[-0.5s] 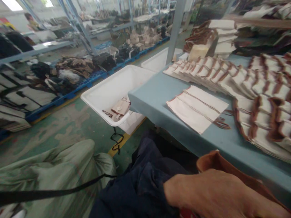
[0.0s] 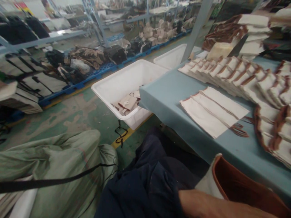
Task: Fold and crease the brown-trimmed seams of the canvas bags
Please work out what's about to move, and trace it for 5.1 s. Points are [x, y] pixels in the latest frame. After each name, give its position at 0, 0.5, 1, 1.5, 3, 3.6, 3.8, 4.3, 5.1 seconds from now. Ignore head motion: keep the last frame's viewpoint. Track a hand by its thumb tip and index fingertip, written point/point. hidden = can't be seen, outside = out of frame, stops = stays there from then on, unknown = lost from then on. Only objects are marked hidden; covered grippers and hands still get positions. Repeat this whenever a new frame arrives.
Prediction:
cream canvas bag with brown lining: hidden outside outside outside outside [255, 217] [252, 216] outside outside

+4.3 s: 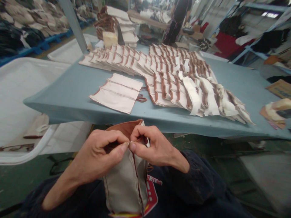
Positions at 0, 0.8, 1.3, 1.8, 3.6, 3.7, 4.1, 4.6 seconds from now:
cream canvas bag with brown lining: [126, 171] [127, 175] [129, 177] [126, 176] [123, 167] [120, 172] [125, 171] [132, 171]
left hand: [123, 143]/[125, 154] [122, 150]/[124, 164] [125, 153]/[124, 165] [126, 150]/[119, 165] [115, 159]/[116, 170] [114, 151]/[118, 161] [114, 148]/[119, 156] [124, 146]/[119, 158]
right hand: [129, 147]/[136, 149] [130, 155]/[138, 156] [131, 156]/[139, 155] [128, 159]/[137, 155] [124, 167]/[129, 161] [124, 159]/[131, 159] [128, 153]/[132, 155] [134, 152]/[141, 154]

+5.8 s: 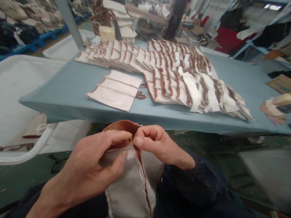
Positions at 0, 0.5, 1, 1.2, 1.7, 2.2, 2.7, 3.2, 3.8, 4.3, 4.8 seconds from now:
cream canvas bag with brown lining: [131, 173] [126, 173] [128, 175] [127, 176] [121, 178] [119, 171] [139, 170] [137, 164] [136, 167] [132, 169] [132, 168]
left hand: [118, 150]/[128, 141] [132, 143]/[120, 165] [138, 157]/[114, 171] [134, 162]/[109, 175] [126, 155]/[112, 164] [93, 162]/[77, 185] [123, 149]/[127, 147] [127, 145]/[130, 154] [125, 144]/[129, 154] [122, 143]/[128, 149] [121, 142]/[121, 154]
right hand: [126, 149]/[144, 150] [134, 154]/[145, 158] [123, 174]/[142, 167] [120, 180]/[137, 170] [124, 155]/[129, 162] [141, 138]/[143, 140] [142, 153]/[148, 156] [146, 144]/[141, 146] [133, 148]/[139, 148] [132, 147]/[135, 147] [135, 145]/[135, 148]

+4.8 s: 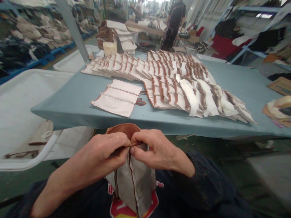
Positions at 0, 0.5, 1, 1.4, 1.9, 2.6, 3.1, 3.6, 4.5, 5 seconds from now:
cream canvas bag with brown lining: [132, 171] [142, 174] [136, 171] [135, 170] [133, 174] [128, 176] [124, 176] [125, 173] [132, 170] [133, 168]
left hand: [122, 146]/[122, 157] [125, 151]/[135, 152] [126, 154]/[131, 154] [131, 149]/[125, 162] [128, 155]/[114, 176] [128, 150]/[121, 167] [121, 143]/[111, 161] [123, 160]/[103, 177] [131, 148]/[132, 153] [129, 145]/[132, 151]
right hand: [135, 149]/[135, 152] [134, 153]/[141, 154] [140, 152]/[143, 158] [139, 150]/[141, 157] [121, 181]/[142, 169] [122, 146]/[138, 157] [113, 145]/[136, 151] [140, 130]/[142, 141] [133, 148]/[141, 149] [133, 145]/[140, 145]

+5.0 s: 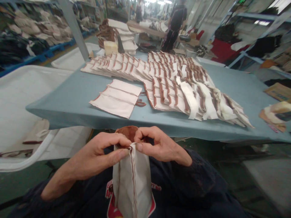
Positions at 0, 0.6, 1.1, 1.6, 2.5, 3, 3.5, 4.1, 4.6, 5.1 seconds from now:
cream canvas bag with brown lining: [132, 173] [129, 174] [128, 175] [129, 177] stops
left hand: [128, 148]/[131, 155] [124, 145]/[127, 153] [126, 148]/[122, 163] [125, 148]/[119, 165] [123, 149]/[117, 168] [122, 153]/[119, 172] [122, 150]/[112, 170] [124, 149]/[112, 168] [124, 151]/[113, 169] [123, 149]/[114, 166]
right hand: [133, 148]/[140, 148] [129, 146]/[137, 146] [126, 164]/[137, 151] [124, 164]/[137, 152] [128, 158]/[135, 155] [132, 162]/[135, 159] [128, 159]/[136, 158] [127, 158]/[135, 158] [127, 155]/[138, 157] [130, 159]/[137, 157]

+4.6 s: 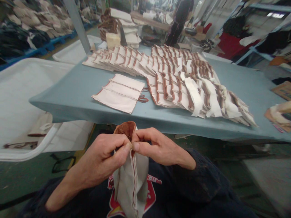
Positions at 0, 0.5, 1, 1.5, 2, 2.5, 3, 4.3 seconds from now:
left hand: [127, 144]/[116, 162] [126, 142]/[117, 159] [128, 140]/[127, 151] [126, 139]/[116, 155] [125, 139]/[116, 156] [127, 142]/[118, 156] [127, 143]/[121, 157] [133, 146]/[127, 155]
right hand: [130, 149]/[141, 151] [133, 152]/[140, 151] [136, 143]/[138, 144] [130, 150]/[136, 152] [127, 147]/[138, 148] [130, 149]/[138, 149] [131, 150]/[138, 150] [134, 149]/[139, 150]

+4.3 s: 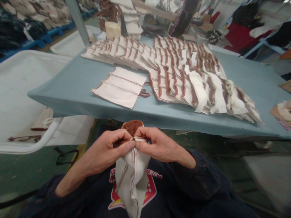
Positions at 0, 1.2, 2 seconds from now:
right hand: [135, 145]/[140, 146] [128, 149]/[140, 147] [130, 148]/[138, 146]

